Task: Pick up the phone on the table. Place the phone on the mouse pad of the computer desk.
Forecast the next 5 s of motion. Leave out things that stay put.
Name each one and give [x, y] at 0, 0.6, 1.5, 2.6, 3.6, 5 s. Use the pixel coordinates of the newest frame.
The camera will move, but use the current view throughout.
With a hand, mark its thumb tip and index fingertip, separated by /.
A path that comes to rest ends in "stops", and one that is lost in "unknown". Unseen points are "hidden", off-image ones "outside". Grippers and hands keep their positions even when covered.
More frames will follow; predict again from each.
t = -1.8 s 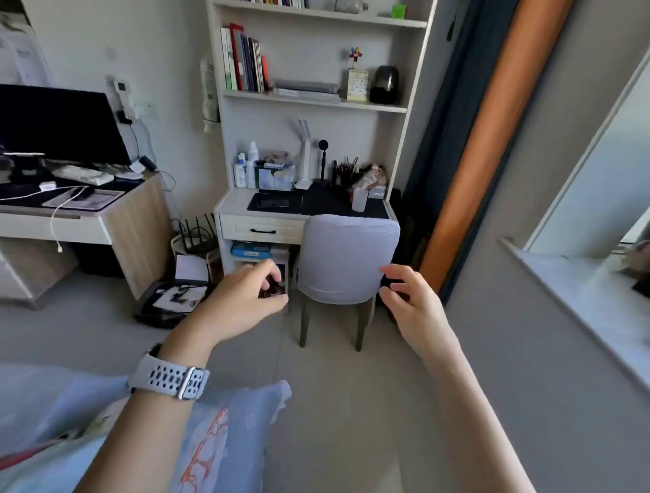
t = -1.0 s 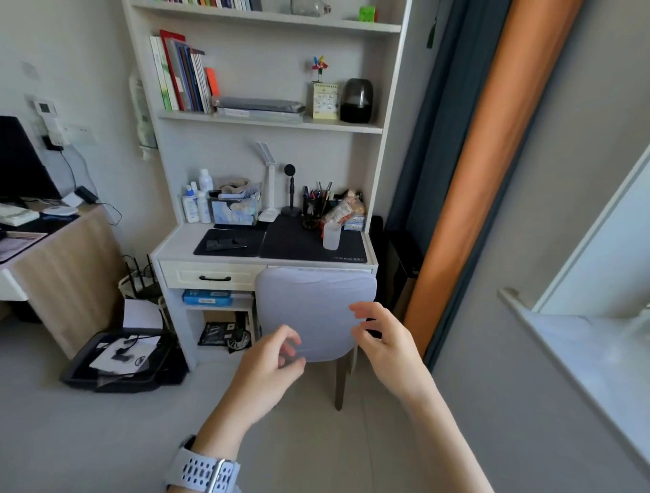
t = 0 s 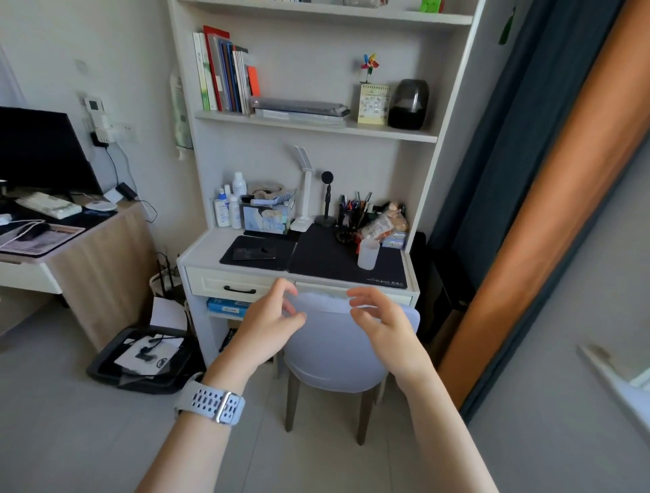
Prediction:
black smartphone: [254, 253] [254, 253] [254, 253] [256, 220] [196, 116] [192, 114]
left hand: [303, 310]/[300, 293] [255, 246]/[253, 237] [246, 254]/[233, 236] [257, 221]/[261, 212] [187, 113]/[208, 112] [194, 135]/[179, 108]
right hand: [353, 308]/[345, 295] [277, 248]/[270, 241] [255, 253]/[263, 237] [254, 194]/[257, 188] [248, 128]/[240, 128] [222, 117]/[212, 121]

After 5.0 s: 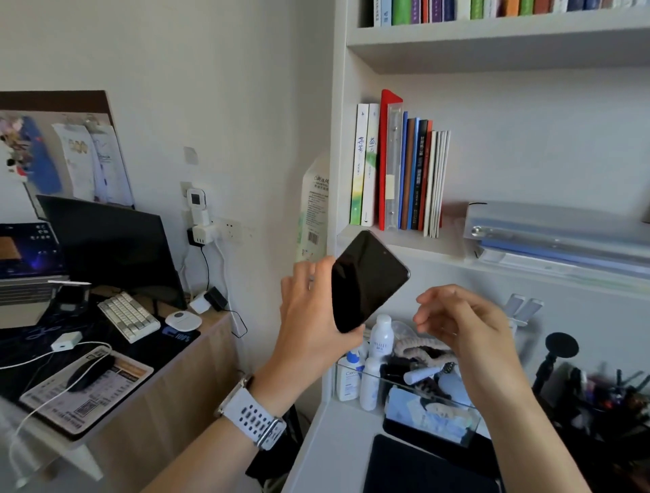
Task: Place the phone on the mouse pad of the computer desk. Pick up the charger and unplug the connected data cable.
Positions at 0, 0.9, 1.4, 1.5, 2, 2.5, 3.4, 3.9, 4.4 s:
black smartphone: [364, 280] outside outside outside outside outside [7, 297] [44, 321] [48, 329]
left hand: [360, 322]/[338, 264] outside outside outside outside outside outside [34, 329]/[49, 312] [39, 344]/[52, 324]
right hand: [440, 292]/[418, 307] [80, 348]/[23, 388] outside outside outside outside [33, 289]/[32, 289] [56, 304]/[64, 303] [53, 344]/[80, 332]

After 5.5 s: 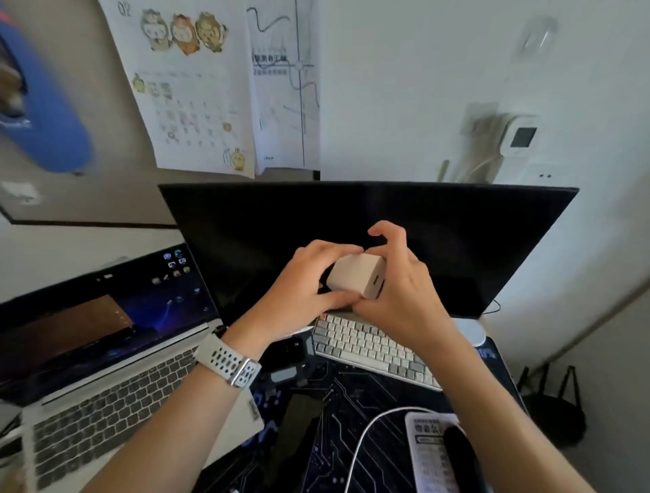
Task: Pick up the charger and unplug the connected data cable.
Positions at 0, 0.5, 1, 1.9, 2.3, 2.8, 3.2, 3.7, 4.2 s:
white USB charger: [356, 275] [364, 216] [364, 223] [263, 356] [227, 377] [191, 392] [193, 388] [231, 344] [257, 347]
white charging cable: [381, 416] [381, 416] [381, 416] [381, 416] [381, 416] [299, 459] [299, 445] [214, 426] [257, 440]
left hand: [359, 292]/[362, 248] [362, 240]/[360, 195] [368, 249]/[367, 191] [279, 377]/[273, 337] [242, 398]/[234, 362] [201, 416]/[197, 374] [201, 412]/[199, 371] [247, 364]/[237, 318] [277, 367]/[261, 309]
right hand: [345, 297]/[365, 235] [348, 245]/[365, 188] [341, 253]/[367, 199] [251, 388]/[264, 340] [230, 396]/[243, 361] outside/[237, 478] [233, 479]/[235, 475] [271, 357]/[255, 360] [291, 346]/[280, 344]

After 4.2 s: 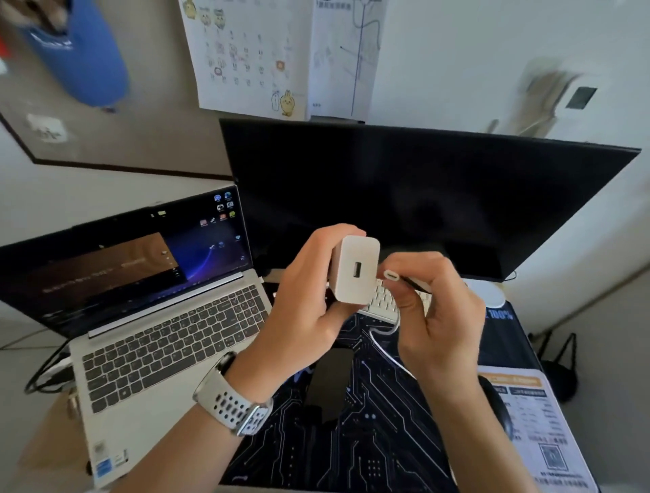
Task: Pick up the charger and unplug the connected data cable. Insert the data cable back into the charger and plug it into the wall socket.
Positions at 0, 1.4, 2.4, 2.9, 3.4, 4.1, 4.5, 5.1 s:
white USB charger: [355, 269] [293, 272] [352, 309] [373, 300] [406, 312] [453, 330] [478, 342] [480, 364]
white charging cable: [378, 344] [360, 369] [374, 363] [380, 363] [394, 363] [466, 411] stops
left hand: [370, 291]/[362, 233] [318, 294]/[296, 246] [370, 335]/[363, 289] [389, 328]/[383, 281] [420, 341]/[417, 292] [466, 364]/[464, 314] [486, 378]/[492, 326] [489, 398]/[490, 349]
right hand: [392, 268]/[388, 264] [361, 308]/[361, 313] [372, 360]/[375, 357] [385, 369]/[387, 371] [395, 378]/[398, 380] [478, 389]/[476, 387] outside outside

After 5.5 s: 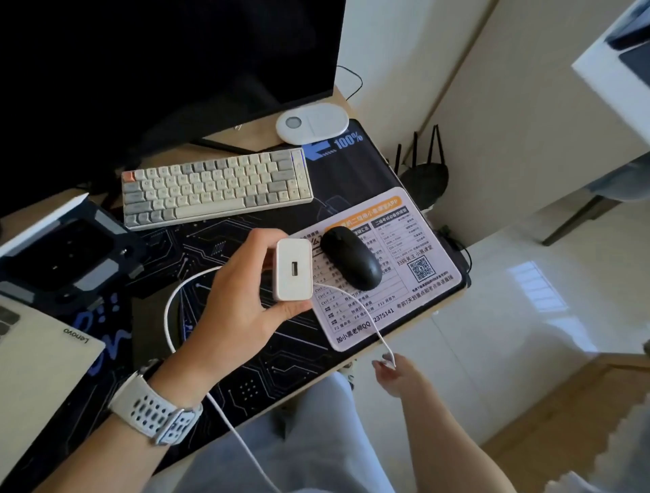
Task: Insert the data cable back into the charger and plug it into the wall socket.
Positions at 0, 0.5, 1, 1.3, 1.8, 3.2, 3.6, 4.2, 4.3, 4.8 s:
white USB charger: [294, 269] [291, 209] hidden hidden hidden hidden hidden hidden hidden hidden
white charging cable: [331, 288] [332, 324] [122, 186] hidden hidden hidden hidden hidden hidden hidden
left hand: [316, 302]/[298, 243] [329, 263]/[296, 178] unknown
right hand: [380, 362]/[382, 360] [472, 276]/[483, 271] unknown

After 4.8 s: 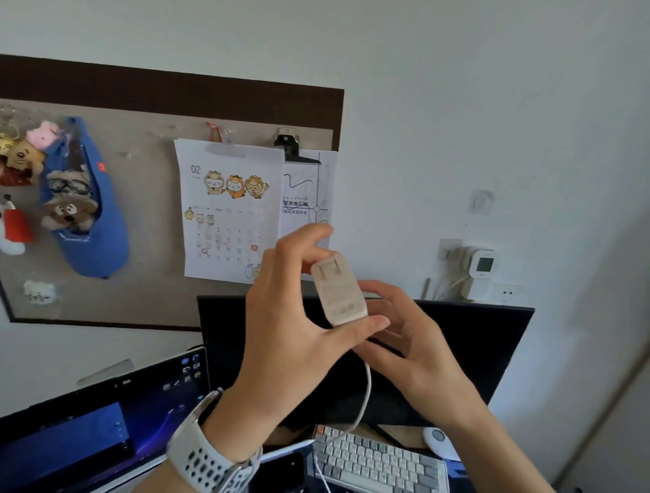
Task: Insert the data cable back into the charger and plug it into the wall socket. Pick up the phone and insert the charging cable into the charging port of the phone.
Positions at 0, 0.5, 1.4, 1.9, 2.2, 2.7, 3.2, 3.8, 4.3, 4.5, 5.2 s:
white USB charger: [338, 290] [461, 309] [567, 295] [512, 306] [510, 299] [505, 293] [516, 293] [531, 300] hidden hidden hidden
white charging cable: [364, 407] [392, 412] [510, 408] [485, 426] [482, 421] [474, 418] [480, 409] [387, 469] stops
left hand: [392, 321]/[334, 223] [477, 346]/[425, 271] [610, 308]/[589, 303] [564, 296]/[550, 293] [567, 299]/[559, 296] [549, 306]/[542, 302] [528, 316]/[521, 310] [445, 348]/[439, 335] [378, 482]/[379, 464] outside/[363, 490] outside
right hand: [350, 341]/[350, 289] [437, 334]/[442, 290] [567, 304]/[570, 296] [514, 316]/[523, 306] [513, 307]/[520, 300] [511, 303]/[515, 294] [515, 290]/[535, 287] [470, 375]/[470, 347] outside outside outside

